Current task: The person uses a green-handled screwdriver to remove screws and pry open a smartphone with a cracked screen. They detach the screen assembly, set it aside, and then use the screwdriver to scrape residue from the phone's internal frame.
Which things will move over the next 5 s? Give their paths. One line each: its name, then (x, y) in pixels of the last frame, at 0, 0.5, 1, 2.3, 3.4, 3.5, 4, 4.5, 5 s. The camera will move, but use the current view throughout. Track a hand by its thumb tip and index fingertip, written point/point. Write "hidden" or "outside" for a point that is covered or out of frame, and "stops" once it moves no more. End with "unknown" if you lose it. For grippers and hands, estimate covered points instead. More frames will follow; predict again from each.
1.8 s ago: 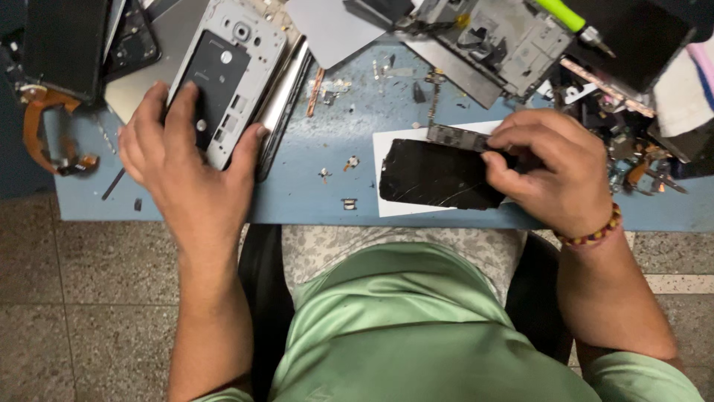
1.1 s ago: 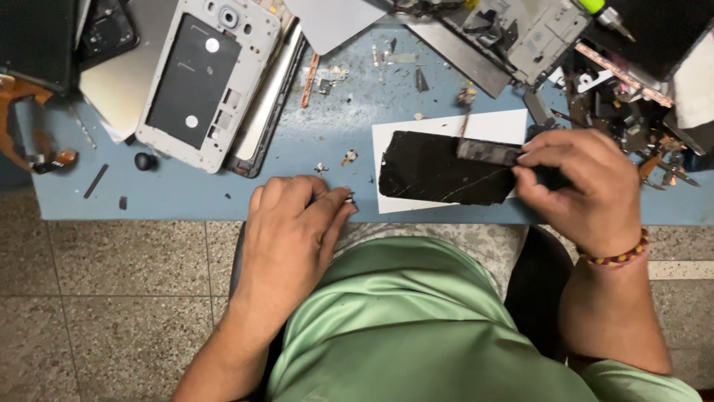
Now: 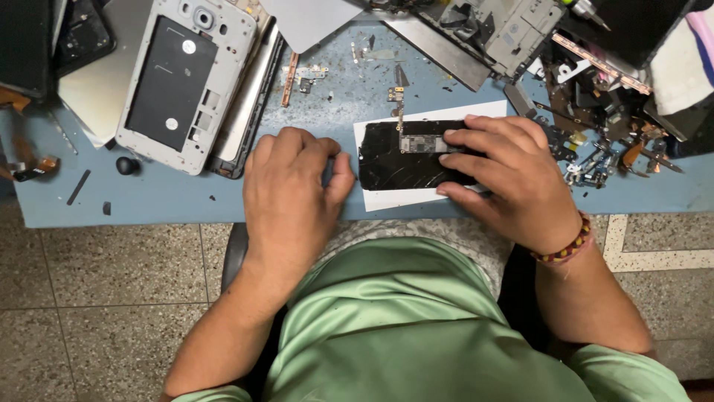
green-handled precision tool: (578, 6) (578, 6) (578, 6) hidden (589, 97) (575, 141) (482, 199) (479, 195) (475, 198)
narrow phone circuit board: (430, 144) (430, 144) (509, 96) (509, 40) stops
small square metal bracket: (334, 152) (334, 152) (334, 152) (336, 150) (399, 142) (405, 141) stops
left hand: (345, 160)/(335, 152) (358, 170)/(347, 142) (331, 160)/(321, 138) (336, 157)/(325, 146) (412, 156)/(412, 129) (404, 166)/(405, 141) (395, 184)/(406, 146) (400, 173)/(405, 139) (406, 156)/(401, 138)
right hand: (444, 191)/(449, 162) (457, 165)/(449, 152) (531, 114)/(545, 98) (616, 14)/(619, 10) (550, 134)/(561, 93) (524, 151)/(546, 133) (438, 178)/(453, 173) (432, 173)/(452, 170) (431, 174)/(446, 171)

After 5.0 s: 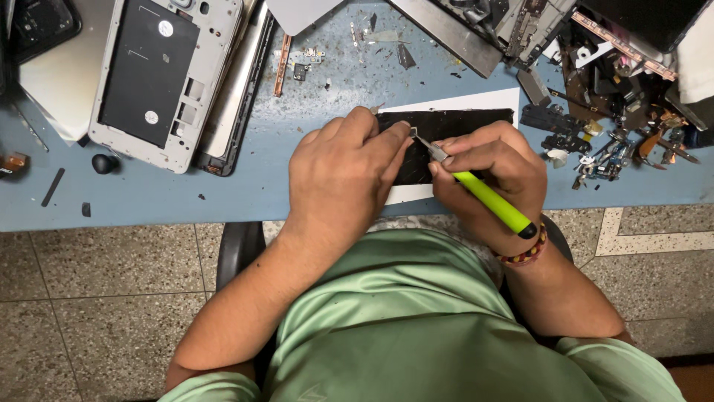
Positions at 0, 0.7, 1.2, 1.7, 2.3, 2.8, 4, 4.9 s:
left hand: (408, 148)/(403, 128) (407, 166)/(408, 145) (409, 170)/(412, 147) stops

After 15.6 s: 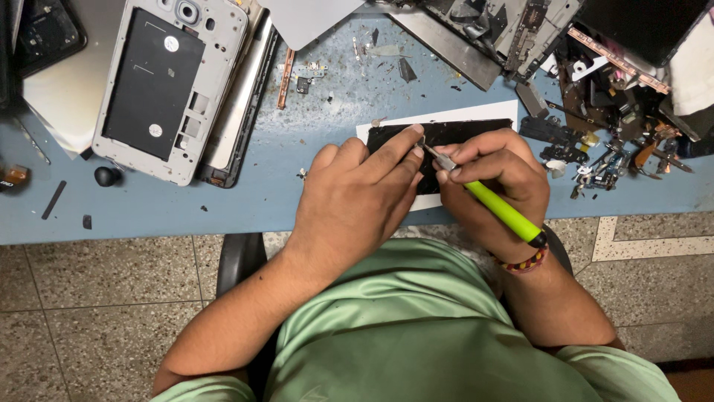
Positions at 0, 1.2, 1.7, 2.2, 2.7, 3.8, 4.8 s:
green-handled precision tool: (493, 202) (496, 200) (555, 127) (558, 95) (568, 104) stops
small grey abrasive block: (531, 99) (531, 99) (531, 99) (531, 99) (528, 93) (438, 143) (440, 142)
left hand: (413, 184)/(417, 153) (411, 186)/(414, 155) (421, 164)/(409, 137) (414, 162)/(414, 138) (409, 175)/(412, 146) (411, 179)/(415, 149) (415, 178)/(420, 148)
right hand: (442, 173)/(458, 178) (446, 171)/(465, 169) (520, 141)/(529, 147) (555, 113)/(583, 103) (521, 105)/(543, 86) (442, 153)/(444, 123) (444, 151)/(447, 125)

